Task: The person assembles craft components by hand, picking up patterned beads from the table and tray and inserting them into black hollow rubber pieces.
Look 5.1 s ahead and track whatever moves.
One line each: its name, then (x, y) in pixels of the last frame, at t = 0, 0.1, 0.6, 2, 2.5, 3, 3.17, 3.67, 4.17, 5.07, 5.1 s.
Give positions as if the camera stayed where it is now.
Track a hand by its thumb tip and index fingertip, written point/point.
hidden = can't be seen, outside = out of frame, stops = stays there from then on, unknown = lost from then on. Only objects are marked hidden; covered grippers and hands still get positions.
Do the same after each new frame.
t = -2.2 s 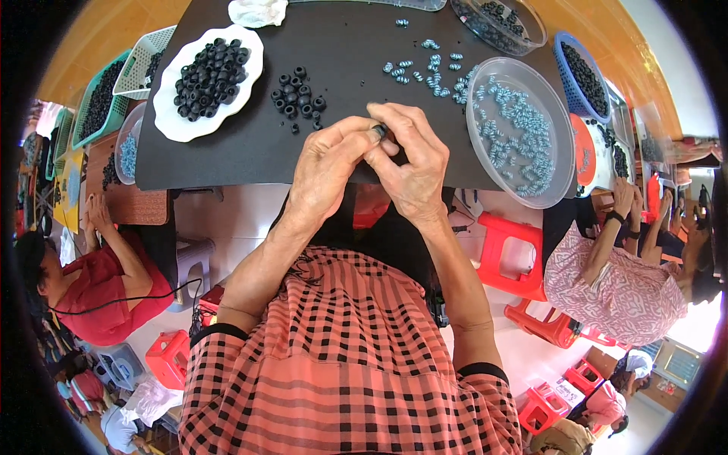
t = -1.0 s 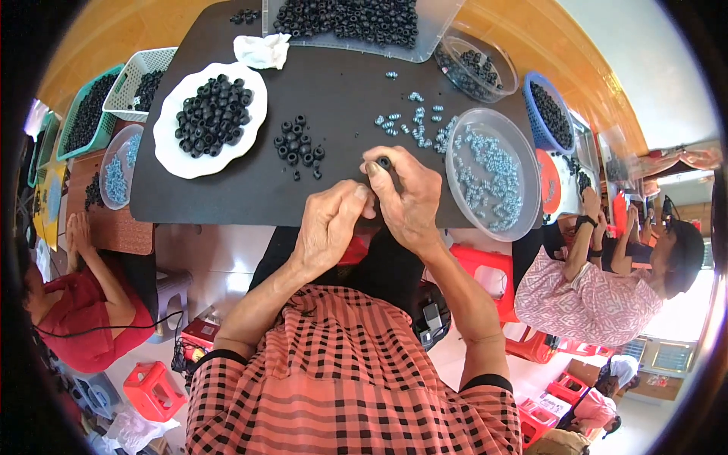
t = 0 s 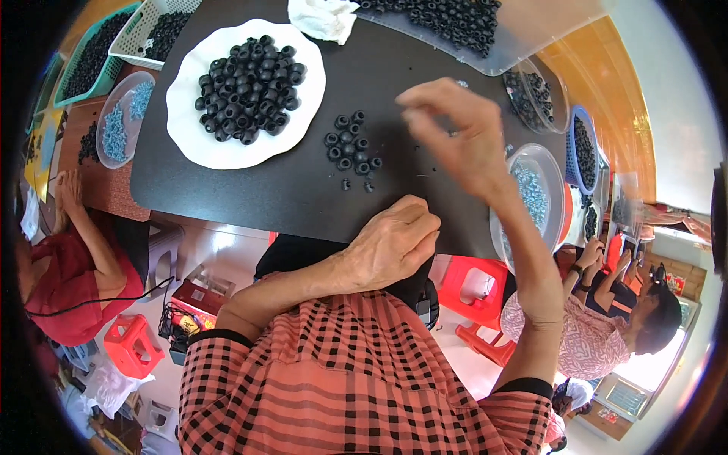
black hollow rubber piece: hidden hidden (396, 132) (431, 202) (435, 209) (433, 209) (434, 210) (436, 211) (436, 212) (447, 207) (447, 208)
left hand: (427, 235)/(434, 225) (430, 238)/(436, 227) (431, 240)/(436, 230) (421, 200)/(437, 203) (429, 206)/(440, 211) (427, 209)/(438, 212) (428, 209)/(439, 213) (433, 209)/(440, 213) (433, 212)/(438, 214) (437, 203)/(447, 208) (437, 203)/(447, 208)
right hand: (414, 117)/(409, 102) (382, 134)/(372, 115) (406, 144)/(394, 121) (520, 232)/(520, 220) (532, 218)/(529, 209) (535, 224)/(530, 216) (515, 228)/(509, 221) (503, 220)/(504, 213) (510, 224)/(511, 214) (450, 219)/(459, 208) (450, 219)/(461, 209)

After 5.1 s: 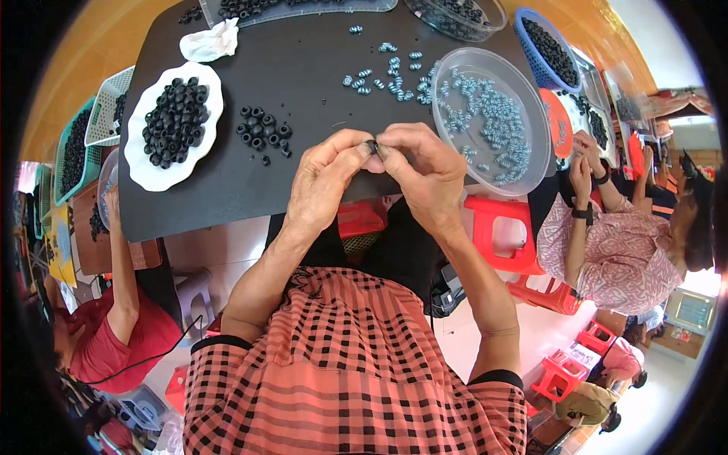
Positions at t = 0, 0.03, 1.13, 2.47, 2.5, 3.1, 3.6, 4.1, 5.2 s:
black hollow rubber piece: (372, 146) (372, 146) (372, 162) (382, 181) (382, 181) (377, 194) (365, 206) (369, 217) (327, 158)
left hand: (361, 146)/(378, 148) (361, 146)/(379, 147) (363, 170)/(373, 165) (379, 192)/(382, 180) (378, 191)/(381, 180) (369, 203)/(380, 191) (357, 223)/(368, 205) (359, 230)/(373, 214) (322, 161)/(339, 160)
right hand: (378, 156)/(380, 141) (379, 156)/(382, 140) (377, 129)/(374, 122) (331, 112)/(325, 102) (339, 108)/(333, 97) (328, 130)/(322, 121) (311, 121)/(302, 110) (307, 142)/(301, 131) (346, 142)/(344, 134)

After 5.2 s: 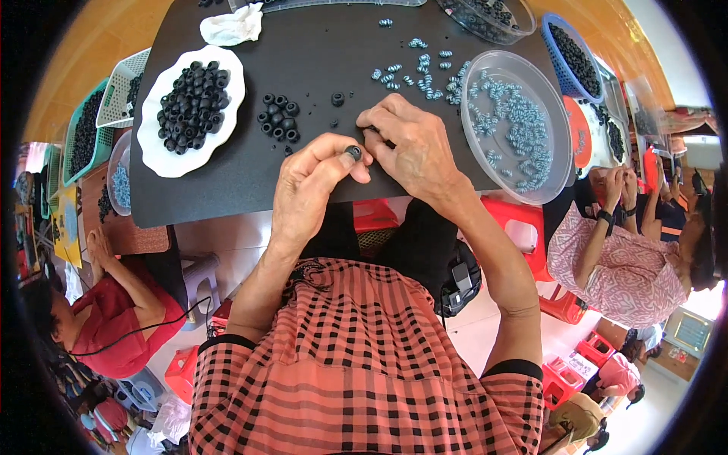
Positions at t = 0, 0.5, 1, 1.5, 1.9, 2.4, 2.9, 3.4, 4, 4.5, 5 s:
black hollow rubber piece: (353, 152) (368, 146) (374, 149) (379, 150) (384, 150) (391, 146) (396, 145) (398, 152) (411, 145) hidden hidden
blue striped bead: hidden (377, 143) (388, 146) (389, 149) (392, 144) hidden hidden hidden hidden hidden hidden
left hand: (347, 156)/(365, 156) (360, 151)/(376, 153) (369, 151)/(382, 155) (374, 154)/(384, 156) (379, 153)/(393, 152) (387, 150)/(400, 147) (378, 144)/(400, 145) (377, 144)/(404, 148) (361, 147)/(371, 145) (384, 168)/(387, 162) (388, 186)/(387, 177)
right hand: (372, 137)/(370, 129) (386, 141)/(380, 137) (397, 152)/(389, 136) (396, 152)/(390, 142) (396, 154)/(392, 141) (401, 151)/(396, 135) (392, 160)/(395, 128) (388, 158)/(393, 134) (405, 153)/(407, 132) (514, 4)/(516, 4) (320, 92)/(309, 82)

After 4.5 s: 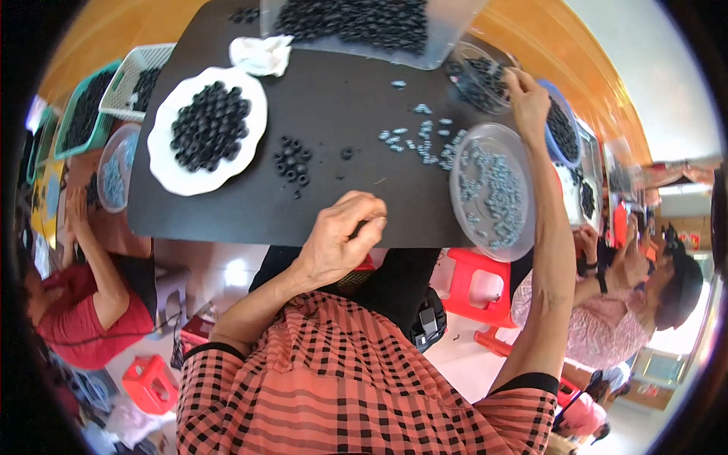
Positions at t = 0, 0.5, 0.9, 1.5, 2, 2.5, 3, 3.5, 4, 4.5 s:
black hollow rubber piece: hidden hidden (321, 148) (367, 189) (372, 197) (364, 198) stops
left hand: (377, 219)/(381, 215) (380, 236)/(380, 228) (368, 229)/(371, 226) (356, 191)/(373, 185) (368, 204)/(375, 195) (361, 202)/(370, 197) stops
right hand: (511, 76)/(513, 74) (331, 142)/(322, 131) (328, 158)/(321, 143) (379, 202)/(382, 188) (376, 203)/(377, 192) (406, 224)/(406, 218) (490, 190)/(487, 183) (485, 195)/(483, 187) (491, 192)/(489, 184) (504, 190)/(499, 181)

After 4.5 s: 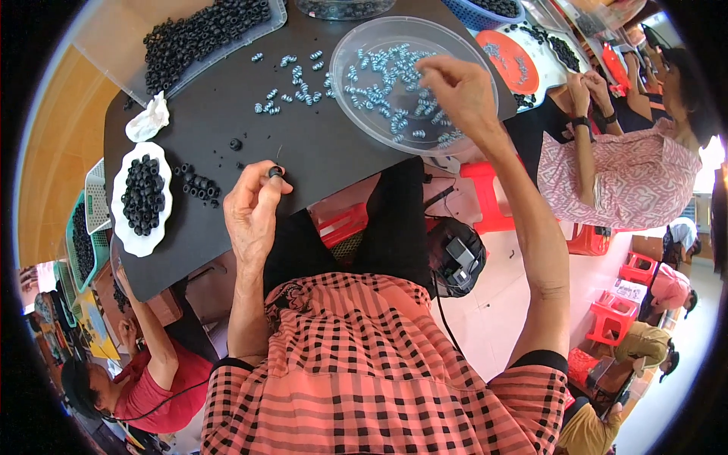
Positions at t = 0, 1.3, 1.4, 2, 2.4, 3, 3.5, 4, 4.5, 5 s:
right hand: (426, 78)/(418, 73) (446, 74)/(436, 67) (444, 74)/(435, 66) (434, 82)/(428, 76) (439, 76)/(437, 74) (415, 80)/(410, 74) (425, 98)/(417, 89) (429, 79)/(431, 76) (425, 88)/(420, 82) (427, 88)/(419, 82)

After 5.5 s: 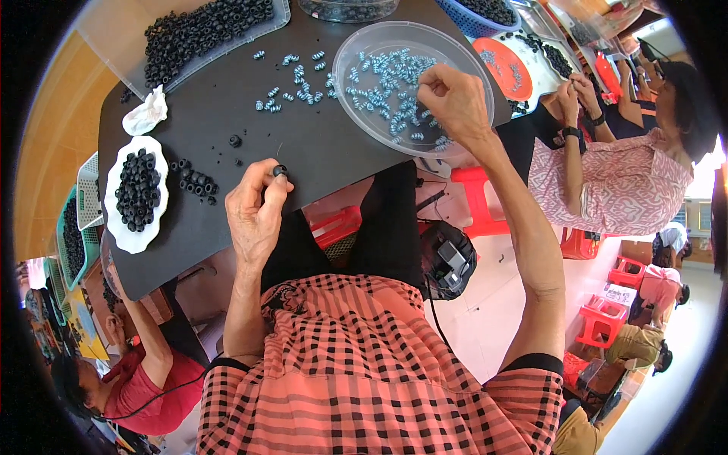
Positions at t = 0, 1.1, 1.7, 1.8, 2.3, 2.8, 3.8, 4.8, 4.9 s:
right hand: (425, 89)/(425, 86) (416, 79)/(401, 73) (406, 73)/(390, 65) (415, 68)/(397, 57) (410, 77)/(397, 73) (387, 64)/(379, 57) (396, 58)/(391, 52) (417, 61)/(405, 53) (414, 63)/(402, 54)

